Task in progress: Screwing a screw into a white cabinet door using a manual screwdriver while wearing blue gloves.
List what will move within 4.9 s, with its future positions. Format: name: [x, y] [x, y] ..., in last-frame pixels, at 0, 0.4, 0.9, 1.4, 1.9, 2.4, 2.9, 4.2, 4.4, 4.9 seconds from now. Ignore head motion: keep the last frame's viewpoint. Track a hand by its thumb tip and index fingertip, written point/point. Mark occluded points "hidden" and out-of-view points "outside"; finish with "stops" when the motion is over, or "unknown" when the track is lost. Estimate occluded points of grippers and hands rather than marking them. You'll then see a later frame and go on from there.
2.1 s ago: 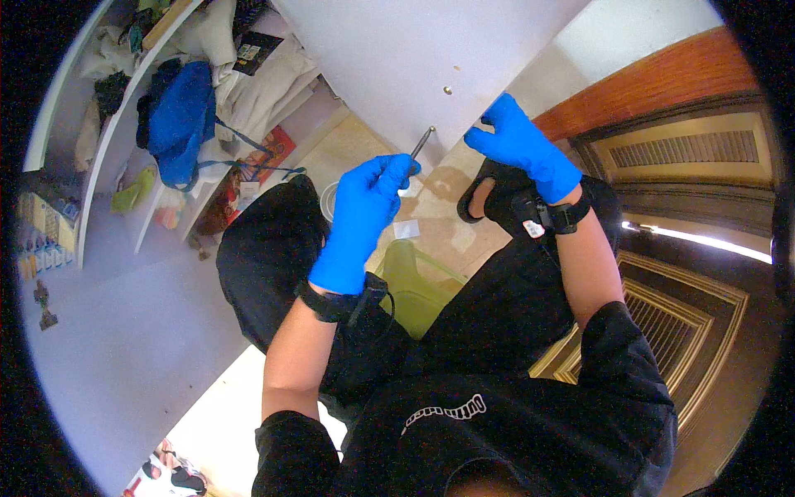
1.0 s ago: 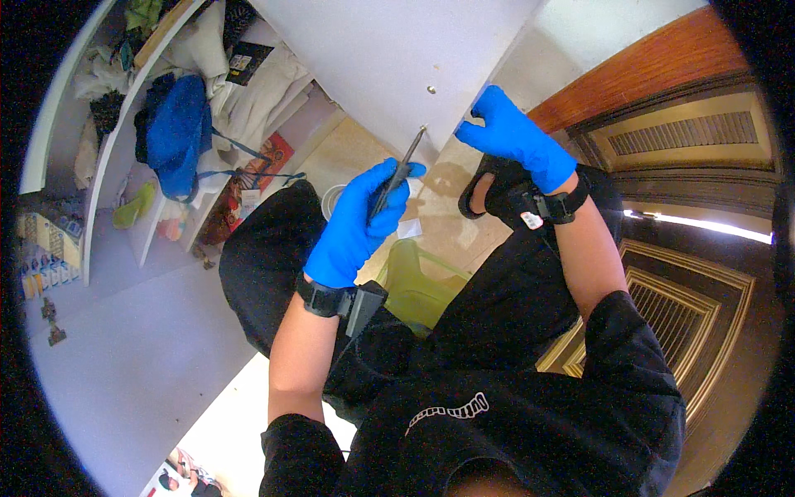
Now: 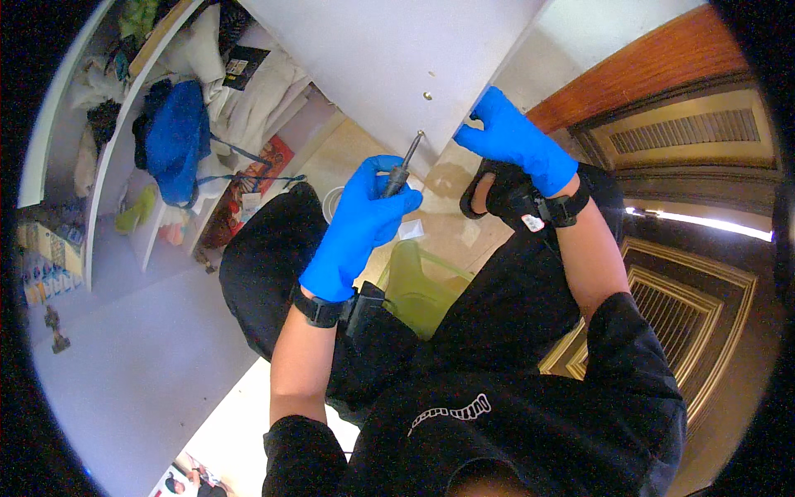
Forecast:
black-handled screwdriver: [399, 178] [391, 168] [387, 170] [394, 177] [393, 182] [381, 169] [416, 181] [384, 175] stops
white cabinet door: [395, 47] [391, 46] [392, 45] [394, 45] [381, 43] [379, 42] [382, 44] [404, 49] stops
left hand: [414, 188]/[414, 172] [395, 181]/[391, 163] [396, 184]/[386, 168] [398, 180]/[404, 173] [397, 189]/[408, 186] [390, 184]/[381, 165] [408, 182]/[424, 204] [387, 186]/[374, 175] [389, 186]/[375, 175] [395, 185]/[381, 174]

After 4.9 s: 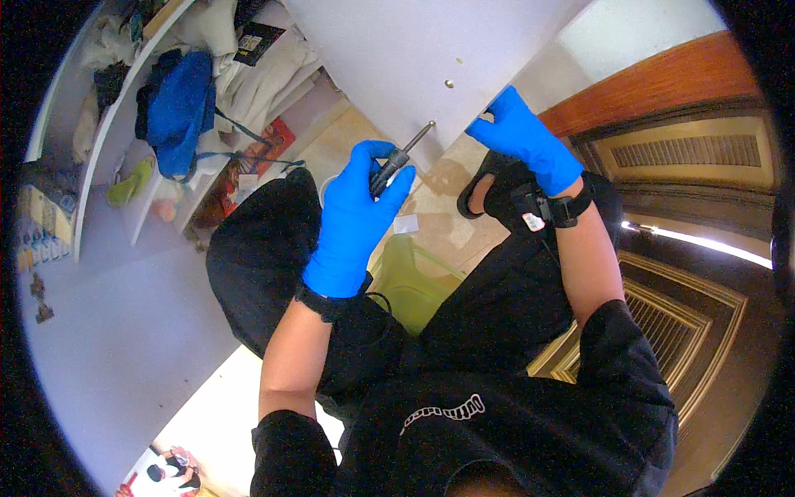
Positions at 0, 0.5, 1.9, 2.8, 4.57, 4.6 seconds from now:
white cabinet door: [422, 40] [413, 36] [403, 31] stops
left hand: [401, 172]/[389, 160] [403, 171]/[402, 165] [396, 172]/[386, 148] [392, 173]/[381, 165] [384, 169]/[373, 149] [386, 173]/[376, 152]

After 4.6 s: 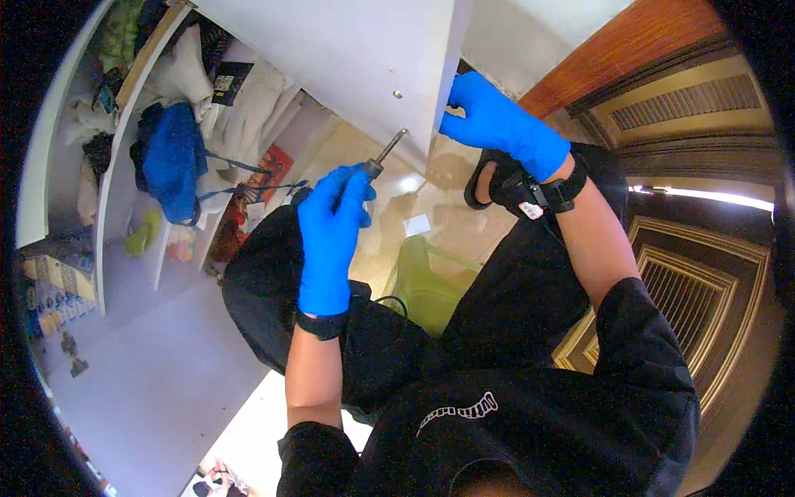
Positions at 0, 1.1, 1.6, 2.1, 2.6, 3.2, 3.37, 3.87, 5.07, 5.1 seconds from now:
black-handled screwdriver: [371, 168] [373, 173] [369, 169] [371, 174] [401, 177] [358, 152] [365, 160] [370, 171] [379, 169] [379, 169]
left hand: [372, 188]/[359, 169] [371, 189]/[364, 180] [368, 189]/[360, 175] [373, 190]/[360, 171] [388, 183]/[392, 185] [354, 170]/[365, 162] [365, 177]/[364, 169] [372, 187]/[355, 174] [382, 186]/[364, 173] [380, 185]/[365, 173]
right hand: [435, 120]/[414, 104] [434, 121]/[412, 105] [434, 121]/[412, 104] [435, 123]/[411, 105] [435, 122]/[413, 105] [435, 114]/[421, 99] [439, 114]/[427, 98] [443, 112]/[434, 96] [435, 112]/[425, 97] [435, 112]/[425, 97]

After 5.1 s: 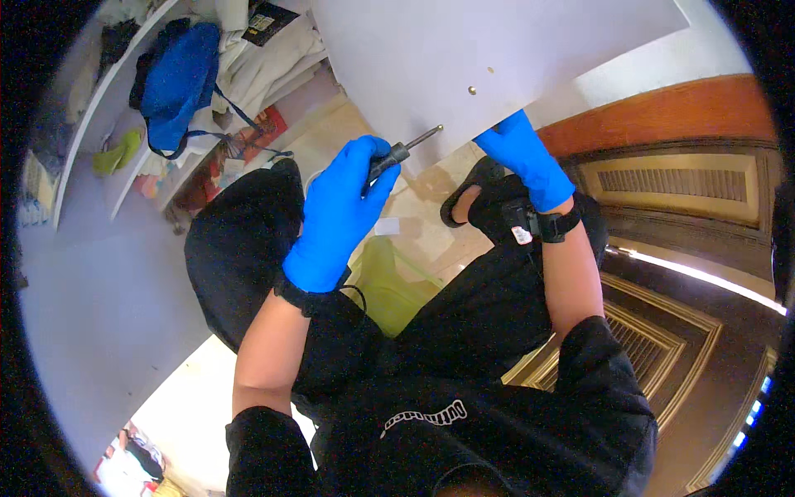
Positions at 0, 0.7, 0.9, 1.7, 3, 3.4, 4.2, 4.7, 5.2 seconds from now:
black-handled screwdriver: [396, 154] [406, 184] [426, 171] [521, 113] [497, 86] [496, 87] [507, 159] [428, 232] [427, 176]
white cabinet door: [463, 40] [436, 34] [436, 34] [406, 14] [391, 14] [392, 20] [423, 31] [392, 35] [412, 26]
small silver screw: [440, 127] [435, 124] [435, 124] [428, 126] [416, 126] [419, 131] [369, 127] hidden hidden
left hand: [392, 170]/[381, 154] [393, 190]/[394, 186] [420, 190]/[414, 176] [424, 135]/[416, 121] [396, 125]/[407, 131] [403, 136]/[408, 145] [367, 134]/[360, 131] [311, 92]/[314, 98] [265, 92]/[276, 91]
right hand: [463, 121]/[456, 104] [442, 193]/[438, 200] [441, 187]/[412, 195] [555, 90]/[522, 91] [532, 60]/[496, 57] [533, 61]/[497, 58] [514, 105]/[491, 121] [426, 193]/[408, 185] [438, 143]/[418, 141]

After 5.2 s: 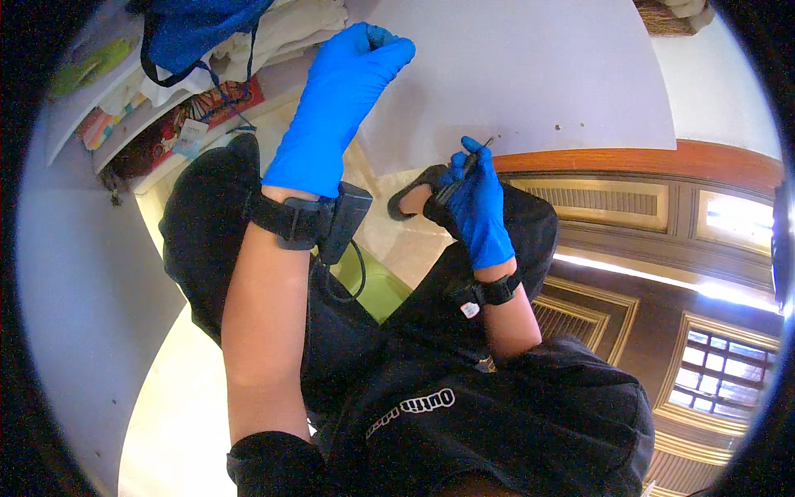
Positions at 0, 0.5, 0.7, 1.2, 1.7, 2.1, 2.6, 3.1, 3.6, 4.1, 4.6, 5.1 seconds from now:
black-handled screwdriver: [463, 173] [468, 164] [463, 178] [558, 137] [505, 130] [498, 126] [490, 120] [489, 106] [482, 82] [499, 76] [504, 98] [509, 138]
white cabinet door: [522, 68] [522, 68] [522, 68] [531, 52] [476, 29] [481, 25] [469, 17] [467, 8] [447, 2] [454, 12] [457, 8] [495, 23]
silver metal door handle: hidden hidden hidden hidden [485, 115] [483, 113] [474, 107] [474, 95] [463, 82] [478, 86] [482, 89] [490, 112]
left hand: [406, 51]/[393, 54] [390, 56]/[384, 70] [385, 71]/[381, 80] [390, 90]/[386, 97] [364, 112]/[364, 102] [346, 116]/[352, 102] [342, 119]/[350, 102] [345, 121]/[353, 106] [327, 128]/[325, 108] [314, 126]/[315, 105] [382, 117]/[392, 101] [429, 106]/[426, 113]
right hand: [482, 149]/[461, 143] [490, 145]/[473, 136] [487, 158]/[469, 156] [552, 133]/[537, 120] [507, 133]/[496, 116] [500, 137]/[494, 124] [493, 129]/[487, 116] [491, 113]/[486, 103] [484, 93]/[477, 82] [501, 83]/[498, 74] [496, 100]/[503, 77] [504, 139]/[500, 119]

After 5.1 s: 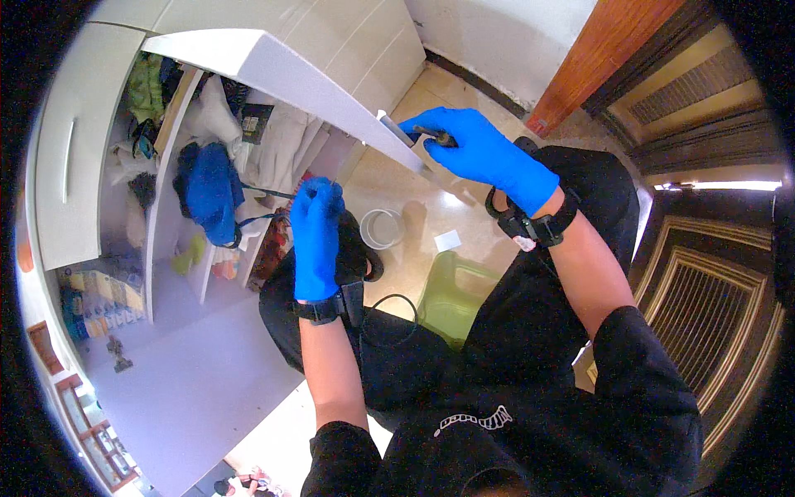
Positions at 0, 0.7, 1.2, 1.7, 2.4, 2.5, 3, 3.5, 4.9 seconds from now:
black-handled screwdriver: [437, 134] [421, 125] [410, 135] [453, 110] [484, 82] [477, 83] [460, 98] [469, 92] [373, 178]
white cabinet door: [292, 84] [277, 112] [267, 121] [291, 108] [345, 68] [349, 67] [336, 75] [326, 79] [356, 84]
silver metal door handle: [396, 129] [375, 132] [361, 153] [391, 134] hidden hidden hidden hidden hidden
left hand: [330, 188]/[334, 193] [336, 184]/[338, 186] [331, 192]/[324, 174] [339, 172]/[340, 174] [169, 251]/[168, 251] [125, 271]/[122, 271] unknown
right hand: [428, 144]/[406, 128] [407, 136]/[399, 123] [409, 150]/[396, 135] [428, 119]/[419, 118] [467, 58]/[458, 56] [460, 58]/[453, 57] [442, 69]/[436, 69] [447, 57]/[437, 59] [442, 60]/[428, 42]

